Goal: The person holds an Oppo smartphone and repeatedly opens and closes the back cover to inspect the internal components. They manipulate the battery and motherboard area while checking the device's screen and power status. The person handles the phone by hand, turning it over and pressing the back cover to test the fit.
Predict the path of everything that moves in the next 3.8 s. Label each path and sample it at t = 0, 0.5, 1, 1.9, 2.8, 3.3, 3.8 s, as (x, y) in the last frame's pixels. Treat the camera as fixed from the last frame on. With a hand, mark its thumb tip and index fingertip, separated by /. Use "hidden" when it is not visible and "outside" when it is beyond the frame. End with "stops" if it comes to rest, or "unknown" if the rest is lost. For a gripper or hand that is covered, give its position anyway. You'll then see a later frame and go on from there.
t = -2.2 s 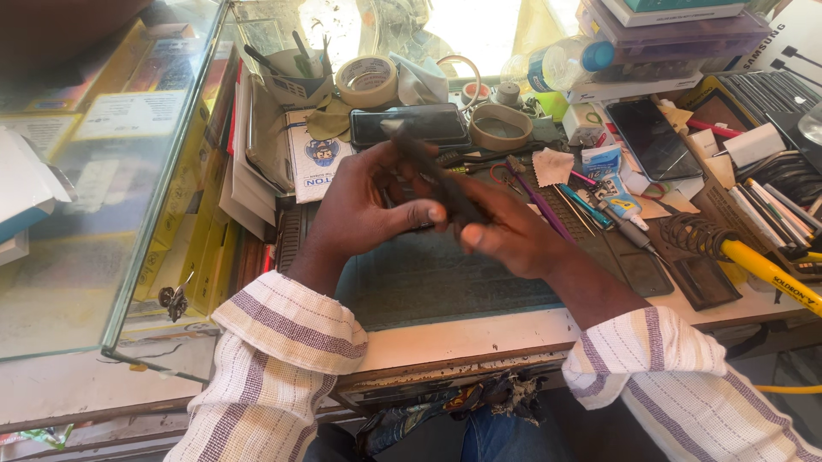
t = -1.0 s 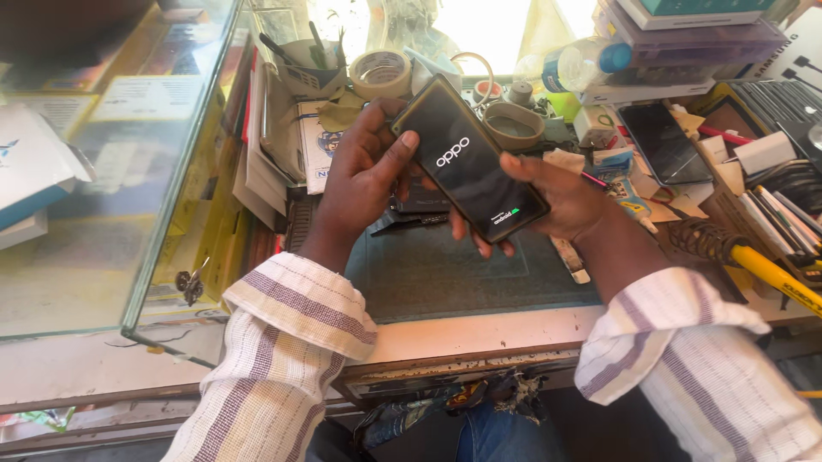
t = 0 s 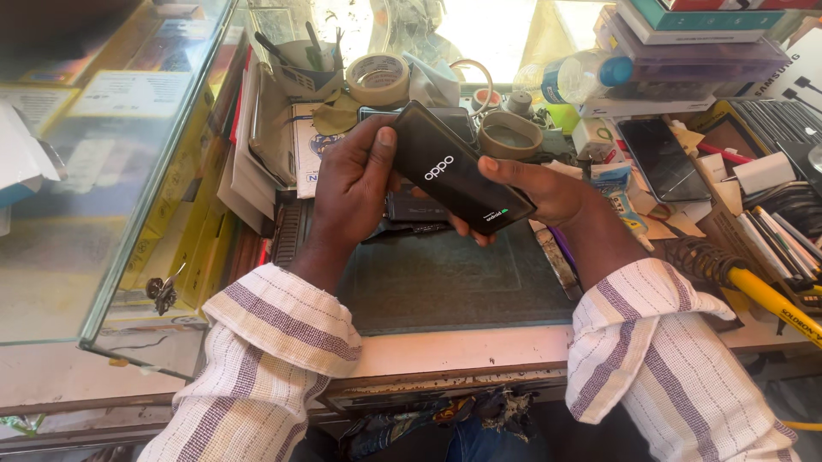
black Oppo smartphone: (460, 169) (461, 173) (440, 168) (474, 182) (460, 169) (403, 156) (424, 200)
left hand: (392, 130)/(415, 126) (394, 131)/(413, 151) (416, 154)/(421, 149) (408, 141)/(399, 175) (408, 140)/(410, 129) (428, 177)/(434, 169) (431, 218)/(460, 201)
right hand: (486, 159)/(445, 201) (490, 170)/(457, 213) (482, 197)/(442, 174) (497, 156)/(447, 195) (483, 168)/(438, 197) (407, 231)/(435, 157) (449, 170)/(454, 160)

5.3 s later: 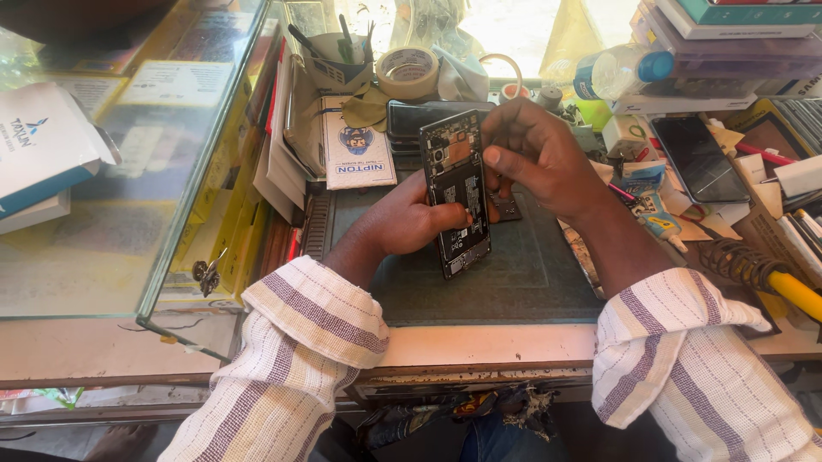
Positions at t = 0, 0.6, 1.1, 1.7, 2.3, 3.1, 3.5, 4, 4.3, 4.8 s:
black Oppo smartphone: (456, 193) (461, 195) (462, 192) (444, 176) (449, 147) (470, 161) (482, 156) (483, 173) (484, 179) (480, 188)
left hand: (462, 219)/(493, 188) (466, 223)/(495, 192) (466, 219)/(495, 189) (462, 184)/(472, 161) (475, 172)/(449, 136) (488, 186)/(460, 150) (458, 152)/(423, 182) (430, 126)/(419, 155) (432, 134)/(421, 161) (421, 140)/(434, 178)
right hand: (490, 157)/(487, 138) (483, 169)/(474, 148) (483, 163)/(476, 141) (470, 164)/(470, 120) (481, 178)/(462, 141) (502, 135)/(457, 149) (515, 116)/(451, 154) (511, 146)/(453, 180) (509, 151)/(454, 185) (504, 162)/(447, 202)

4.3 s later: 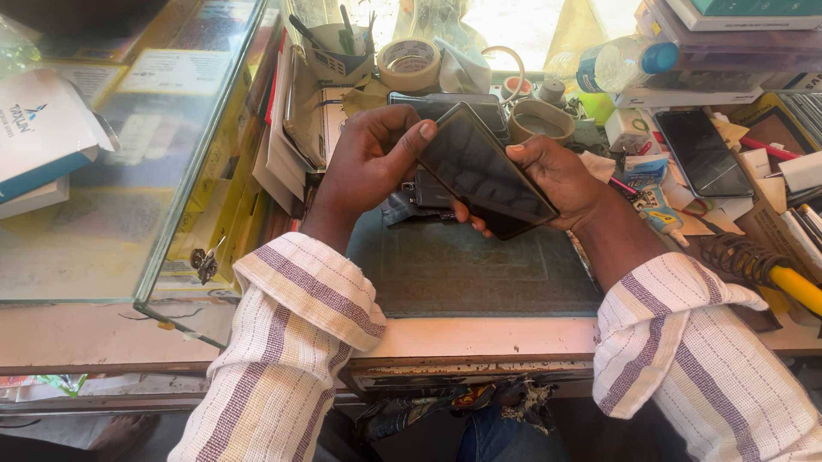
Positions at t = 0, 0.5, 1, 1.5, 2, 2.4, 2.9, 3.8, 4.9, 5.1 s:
black Oppo smartphone: (485, 172) (481, 181) (479, 188) (477, 189) (478, 190) (478, 192) (478, 192) (478, 194) (472, 191) (466, 191)
left hand: (434, 126)/(423, 154) (423, 133)/(435, 172) (418, 142)/(432, 184) (418, 145)/(435, 180) (419, 146)/(434, 184) (418, 146)/(431, 186) (418, 146)/(433, 186) (419, 147)/(432, 183) (414, 134)/(438, 160) (412, 127)/(429, 169)
right hand: (511, 144)/(455, 179) (505, 155)/(448, 195) (504, 164)/(448, 205) (502, 163)/(448, 205) (504, 164)/(449, 208) (502, 166)/(449, 206) (501, 166)/(447, 207) (502, 168)/(447, 207) (495, 158)/(440, 201) (494, 150)/(435, 203)

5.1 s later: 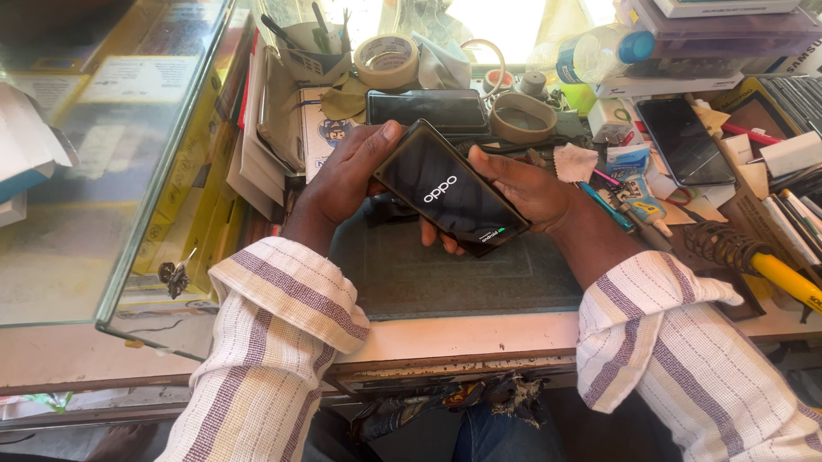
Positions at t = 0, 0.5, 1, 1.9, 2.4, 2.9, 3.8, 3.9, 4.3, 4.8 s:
black Oppo smartphone: (452, 187) (451, 187) (447, 185) (459, 194) (462, 197) (466, 207) stops
left hand: (394, 124)/(415, 166) (391, 112)/(424, 159) (389, 113)/(402, 155) (418, 142)/(410, 175) (431, 162)/(423, 170) (454, 232)/(431, 190) (453, 227)/(435, 186) (453, 227)/(435, 186) (452, 223)/(435, 181) (455, 219)/(432, 177)
right hand: (477, 145)/(421, 201) (468, 167)/(422, 213) (469, 153)/(494, 190) (464, 149)/(469, 184) (468, 144)/(464, 182) (459, 154)/(465, 186) (462, 142)/(471, 170) (462, 143)/(471, 171) (457, 150)/(480, 174) (455, 152)/(480, 173)

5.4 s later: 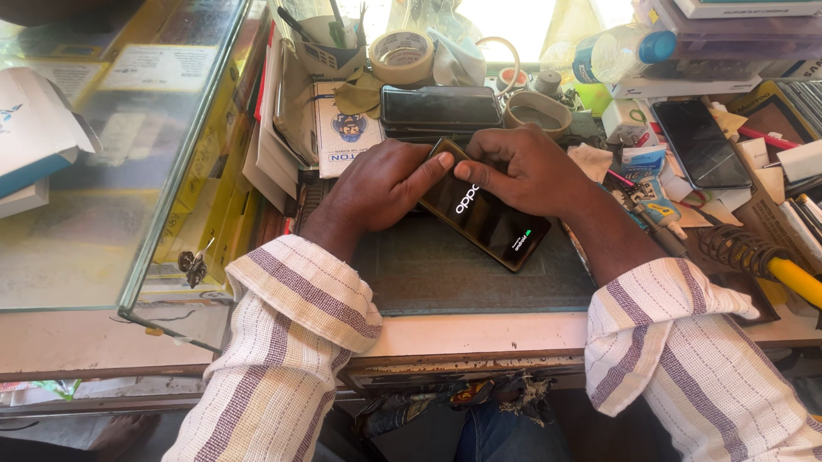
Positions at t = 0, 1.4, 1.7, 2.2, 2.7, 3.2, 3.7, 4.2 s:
left hand: (447, 157)/(433, 175) (424, 140)/(420, 164) (432, 138)/(410, 169) (434, 135)/(429, 152) (432, 137)/(420, 150) (432, 139)/(404, 157) stops
right hand: (458, 171)/(479, 175) (454, 173)/(469, 158) (451, 178)/(473, 161) (447, 181)/(473, 164) (456, 156)/(463, 161) (467, 146)/(462, 163) (461, 143)/(492, 165) (456, 156)/(494, 171)

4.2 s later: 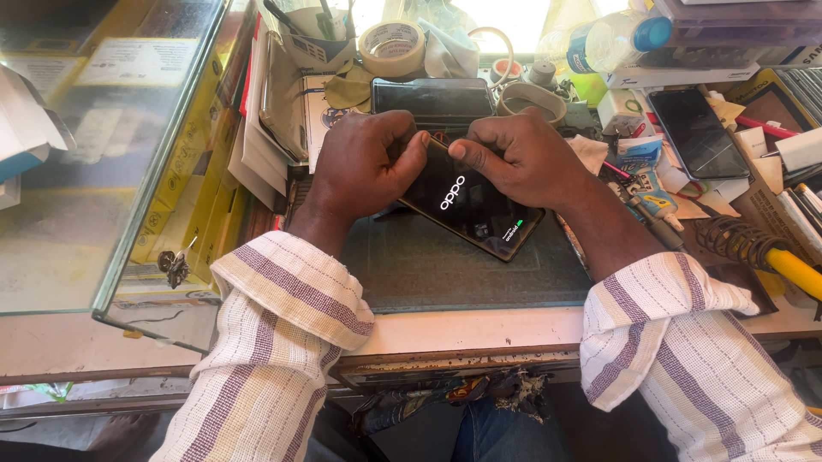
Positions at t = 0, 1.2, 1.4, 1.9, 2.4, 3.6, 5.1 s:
right hand: (451, 151)/(490, 166) (463, 167)/(488, 186) (466, 159)/(469, 185) (472, 164)/(466, 178) (476, 166)/(463, 177) (462, 213)/(461, 64) (465, 165)/(492, 185)

